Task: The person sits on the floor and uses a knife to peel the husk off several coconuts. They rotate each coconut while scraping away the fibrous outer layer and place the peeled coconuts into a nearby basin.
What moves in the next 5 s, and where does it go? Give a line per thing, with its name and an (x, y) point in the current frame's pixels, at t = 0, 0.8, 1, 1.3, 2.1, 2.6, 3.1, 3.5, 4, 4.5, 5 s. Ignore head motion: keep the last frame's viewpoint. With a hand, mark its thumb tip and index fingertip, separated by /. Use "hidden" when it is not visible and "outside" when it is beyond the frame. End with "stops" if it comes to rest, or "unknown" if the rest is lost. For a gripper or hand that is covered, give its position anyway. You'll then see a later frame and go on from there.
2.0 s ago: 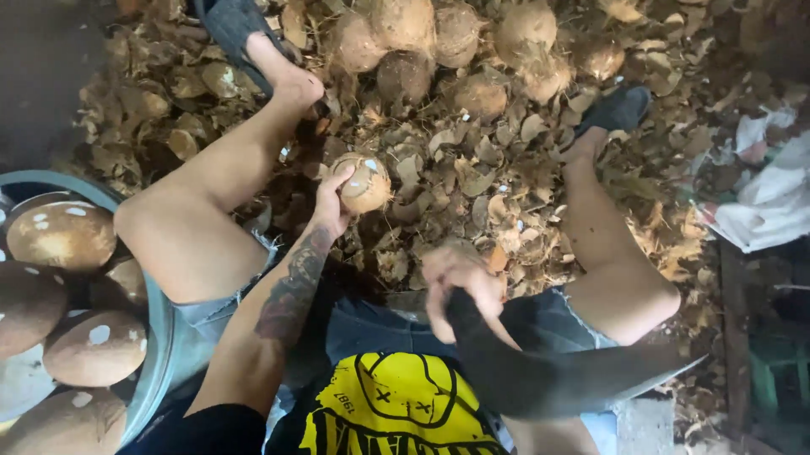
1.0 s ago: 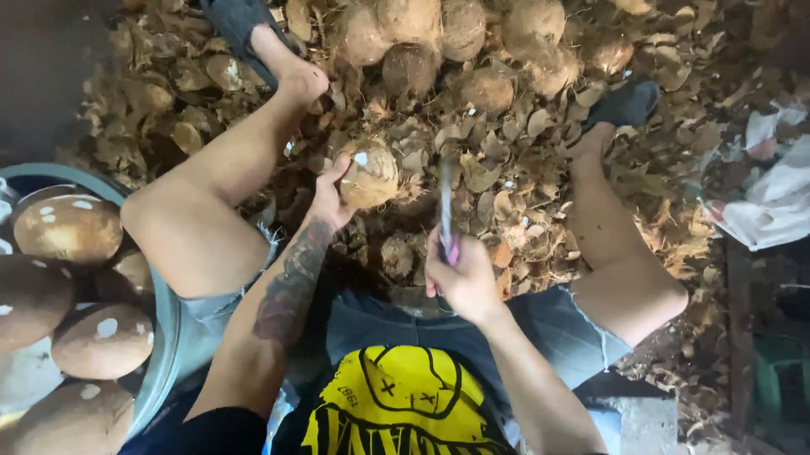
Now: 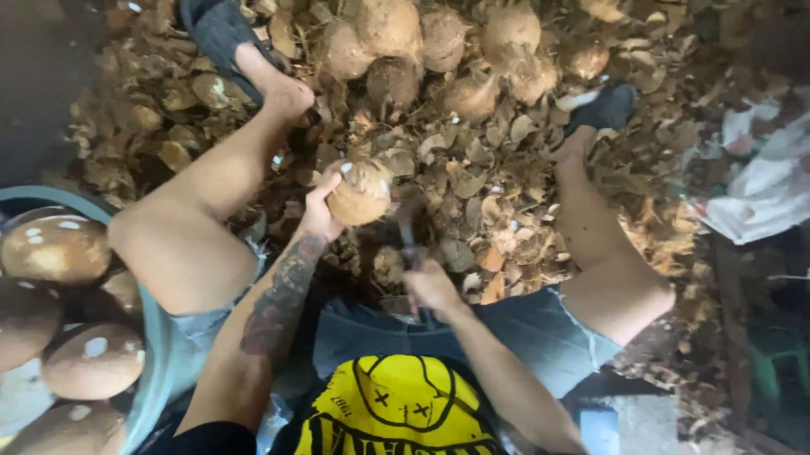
brown coconut with white chipped spots: (359, 192) (346, 182) (343, 195) (339, 198) (338, 183) (342, 179) (361, 196) (355, 194) (357, 196) (341, 181) (352, 180)
curved machete knife: (409, 240) (420, 214) (546, 360) (411, 245) (438, 245) (404, 199) (404, 246) (547, 380) (518, 230) (441, 207) (431, 226)
left hand: (335, 168)/(347, 161) (311, 150)/(347, 153) (318, 168)/(344, 170) (311, 160)/(338, 158) (313, 157)/(334, 154) (291, 160)/(340, 150) (345, 164)/(360, 170) (339, 167)/(357, 174) (345, 171)/(348, 168) (309, 154)/(335, 153) (313, 156)/(346, 153)
right hand: (404, 285)/(408, 297) (415, 270)/(415, 289) (414, 276)/(419, 284) (416, 288)/(417, 297) (406, 298)/(403, 304) (409, 275)/(409, 267) (400, 288)/(404, 305) (407, 275)/(413, 283) (427, 266)/(425, 277) (418, 260)/(415, 278) (427, 272)/(422, 286)

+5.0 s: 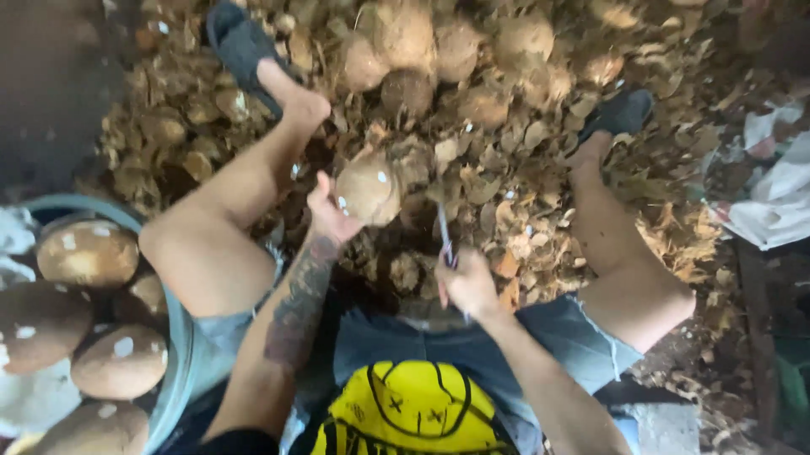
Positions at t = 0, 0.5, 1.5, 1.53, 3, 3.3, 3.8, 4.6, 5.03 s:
brown coconut with white chipped spots: (367, 190) (379, 210) (367, 210) (367, 212) (359, 195) (368, 192) (366, 199) (362, 193) (376, 206)
curved machete knife: (445, 234) (423, 260) (571, 390) (520, 374) (602, 270) (419, 251) (404, 234) (432, 229) (415, 237)
left hand: (330, 166)/(362, 163) (375, 186)/(370, 171) (360, 179)/(375, 194) (361, 179)/(375, 194) (341, 175)/(345, 170) (348, 167)/(355, 167) (356, 173)/(371, 179) (332, 167)/(359, 164) (368, 182)/(370, 182)
right hand: (442, 280)/(436, 294) (425, 296)/(431, 315) (447, 291)/(450, 296) (441, 289)/(443, 293) (425, 280)/(443, 286) (412, 293)/(416, 306) (426, 285)/(431, 291) (433, 289)/(436, 299) (427, 292)/(435, 300)

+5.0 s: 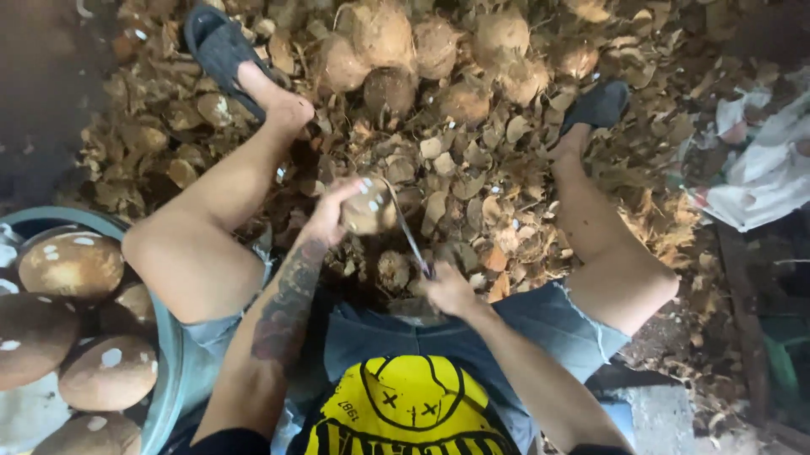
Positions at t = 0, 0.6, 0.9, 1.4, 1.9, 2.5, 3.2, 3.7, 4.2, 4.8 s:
brown coconut with white chipped spots: (368, 205) (354, 205) (361, 196) (357, 191) (358, 197) (363, 190) (372, 205) (273, 132) outside outside
curved machete knife: (408, 234) (567, 266) (420, 247) (418, 239) (474, 218) (432, 216) (441, 208) hidden hidden (437, 232)
left hand: (359, 180)/(361, 180) (340, 181)/(347, 183) (335, 174)/(347, 164) (352, 184)/(348, 176) (334, 170)/(372, 180) (333, 162)/(377, 172) (353, 175)/(370, 188) (271, 135)/(243, 109) outside (58, 403)/outside
right hand: (421, 288)/(429, 296) (418, 279)/(420, 283) (412, 288)/(412, 293) (413, 281)/(413, 289) (426, 259)/(426, 249) (421, 252)/(425, 251) (432, 244)/(450, 217) (291, 194)/(287, 119) (78, 393)/(12, 381) (131, 373)/(40, 379)

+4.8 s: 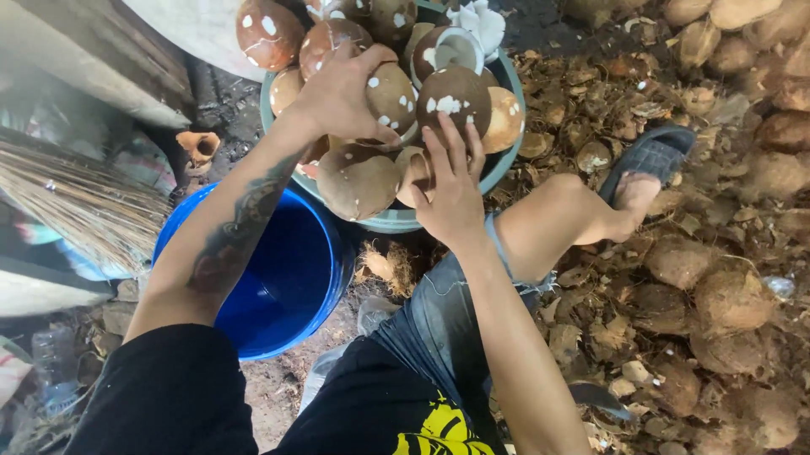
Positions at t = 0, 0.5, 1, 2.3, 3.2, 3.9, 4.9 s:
coconut with fibrous husk tuft: (794, 433) (794, 433) (794, 433) (657, 441) (580, 378) (588, 377) (593, 376)
left hand: (398, 145)/(392, 57) (617, 207)/(640, 146) (648, 342)/(643, 317) (599, 428)/(654, 412) (535, 390)/(580, 357) (542, 385)/(583, 347) (549, 389)/(594, 348)
right hand: (418, 184)/(424, 132) (642, 200)/(664, 177) (671, 442)/(687, 452) (696, 454)/(718, 449) (587, 380)/(600, 386) outside outside

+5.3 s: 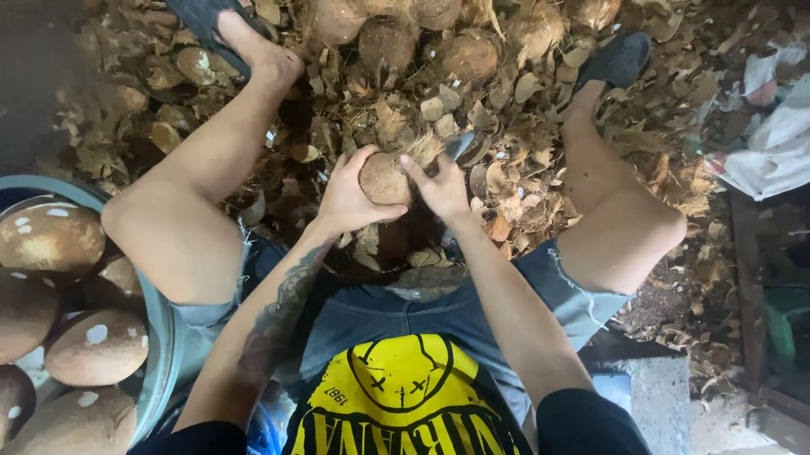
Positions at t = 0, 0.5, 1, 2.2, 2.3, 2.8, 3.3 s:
coconut with fibrous husk tuft: (385, 179) (407, 175) (375, 172) (383, 196) (387, 205) (353, 174) (334, 153)
left hand: (406, 211)/(379, 147) (420, 196)/(391, 137) (373, 195)/(354, 136) (383, 199)/(385, 151) (381, 209)/(395, 161) (324, 142)/(358, 145) (294, 124)/(327, 117)
right hand: (403, 170)/(417, 172) (489, 134)/(483, 129) (567, 108)/(574, 110) (394, 167)/(400, 151) (415, 165)/(416, 163) (680, 137)/(733, 127) (494, 210)/(506, 188)

